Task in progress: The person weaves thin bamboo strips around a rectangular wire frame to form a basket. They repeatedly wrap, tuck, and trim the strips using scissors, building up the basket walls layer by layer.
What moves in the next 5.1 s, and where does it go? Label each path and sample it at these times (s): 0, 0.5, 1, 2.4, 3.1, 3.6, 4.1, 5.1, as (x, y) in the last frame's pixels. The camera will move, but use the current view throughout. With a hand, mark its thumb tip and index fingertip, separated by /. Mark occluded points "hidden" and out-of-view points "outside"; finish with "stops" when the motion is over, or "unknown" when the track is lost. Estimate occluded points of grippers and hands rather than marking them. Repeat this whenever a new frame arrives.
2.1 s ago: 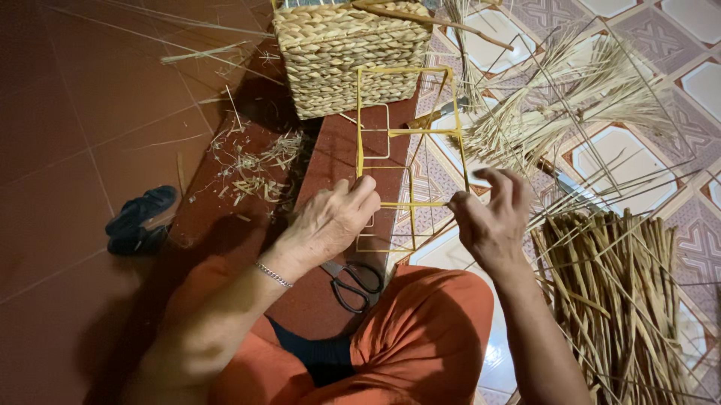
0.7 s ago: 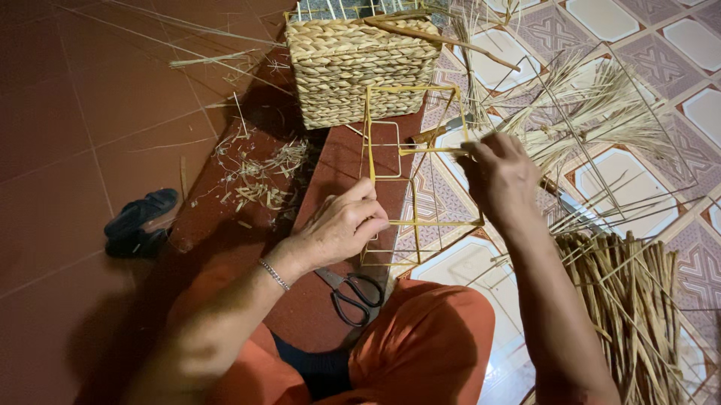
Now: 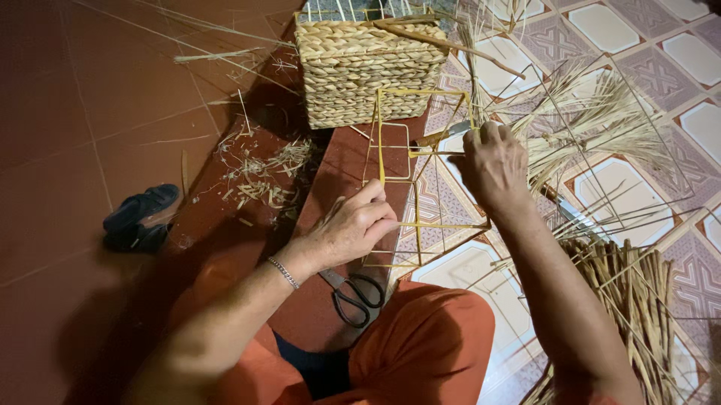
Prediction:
rectangular wire basket frame: (424, 175) (422, 175) (421, 175) (420, 177) (425, 176) (416, 169) (415, 169) (407, 173)
black-handled scissors: (349, 292) (349, 292) (349, 292) (349, 292) (349, 292) (349, 292) (349, 292) (342, 305)
left hand: (397, 225)/(389, 224) (396, 224)/(390, 225) (398, 225)/(389, 225) (396, 226)/(388, 225) (394, 225)/(386, 223) (401, 232)/(386, 233) (388, 229)/(384, 232) (383, 233)/(375, 227)
right hand: (456, 159)/(471, 144) (432, 148)/(435, 145) (414, 157)/(409, 149) (470, 150)/(475, 143) (464, 230)/(458, 214) (474, 218)/(459, 215) (483, 222)/(458, 238) (346, 315)/(356, 294)

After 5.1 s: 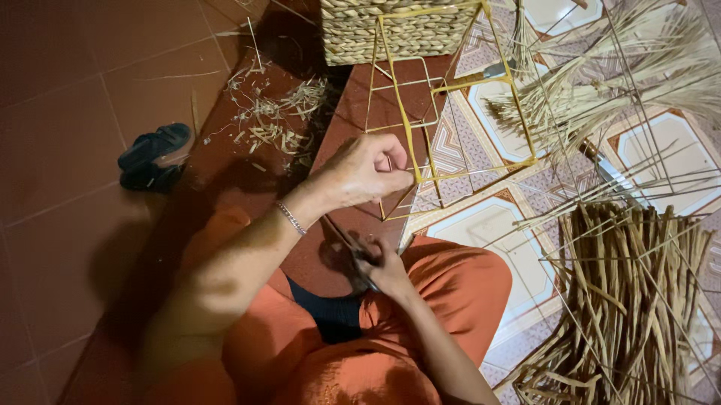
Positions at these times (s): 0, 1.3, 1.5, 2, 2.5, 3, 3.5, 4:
rectangular wire basket frame: (445, 110) (447, 111) (448, 111) (448, 99) (448, 99) (448, 99) (448, 99) (420, 116)
black-handled scissors: (355, 252) (426, 249) (417, 249) (358, 264) (359, 257) (354, 252) stops
left hand: (407, 181)/(399, 173) (409, 182)/(400, 184) (401, 184)/(391, 187) (407, 209)/(401, 203) (418, 206)/(412, 201) (411, 183)/(403, 182) (413, 197)/(408, 193) (366, 197)/(364, 195)
right hand: (359, 262)/(370, 242) (436, 274)/(427, 244) (423, 270)/(423, 240) (354, 262)/(369, 235) (346, 266)/(356, 241) (444, 221)/(455, 213) (453, 203)/(476, 183) (452, 169)/(439, 165)

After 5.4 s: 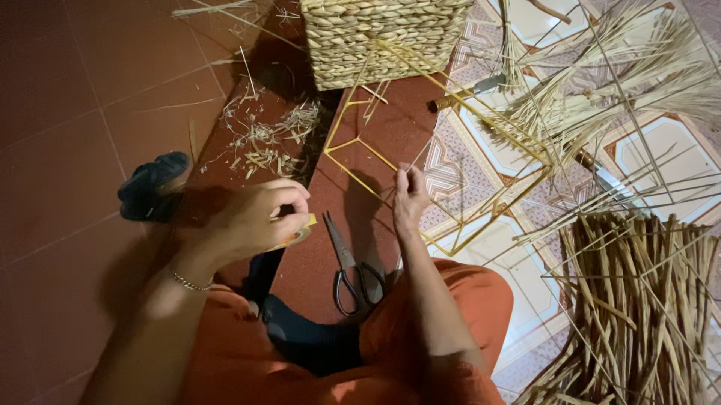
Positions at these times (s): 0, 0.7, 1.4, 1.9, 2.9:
rectangular wire basket frame: (434, 146) (398, 160) (392, 158) stops
roll of yellow tape: (291, 233) (299, 240) (326, 240) (342, 240) (329, 208)
left hand: (307, 226)/(295, 221) (322, 224)/(316, 224) (360, 220)/(359, 217) (358, 252)/(358, 210) (366, 172)/(345, 188)
right hand: (402, 174)/(403, 168) (352, 223)/(364, 199) (376, 225)/(377, 215) (391, 205)/(392, 207) (438, 131)/(444, 129)

